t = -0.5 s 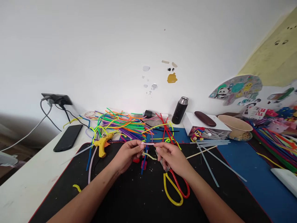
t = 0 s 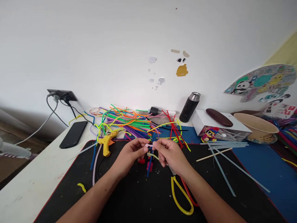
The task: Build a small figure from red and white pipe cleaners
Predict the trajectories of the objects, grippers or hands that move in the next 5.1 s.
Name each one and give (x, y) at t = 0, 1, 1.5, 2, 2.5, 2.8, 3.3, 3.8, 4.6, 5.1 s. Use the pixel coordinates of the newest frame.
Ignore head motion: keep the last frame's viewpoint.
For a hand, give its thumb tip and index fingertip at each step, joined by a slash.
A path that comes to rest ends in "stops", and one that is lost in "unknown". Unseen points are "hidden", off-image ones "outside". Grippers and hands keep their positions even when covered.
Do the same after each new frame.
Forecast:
short white pipe cleaner: (149, 146) (151, 152) (152, 151) (151, 152) (151, 152) (152, 152) (151, 152) (145, 140) (143, 141) (143, 143)
scissors with red and yellow handles: (178, 183) (178, 183) (178, 183) (178, 183) (178, 183) (178, 183) (178, 183) (178, 183) (177, 186) (181, 198)
left hand: (150, 147)/(148, 144) (154, 152)/(149, 154) (151, 152)/(151, 151) (153, 152)/(151, 153) (152, 152)/(151, 150) (152, 153)/(150, 151) (152, 154)/(151, 152) (142, 141)/(141, 141) (140, 141)/(140, 141) (141, 143)/(141, 143)
right hand: (153, 141)/(154, 150) (152, 148)/(154, 156) (155, 146)/(157, 155) (153, 149)/(154, 157) (152, 151)/(153, 156) (153, 149)/(153, 155) (154, 148)/(155, 156) (162, 141)/(161, 149) (187, 197)/(179, 183) (183, 204)/(182, 200)

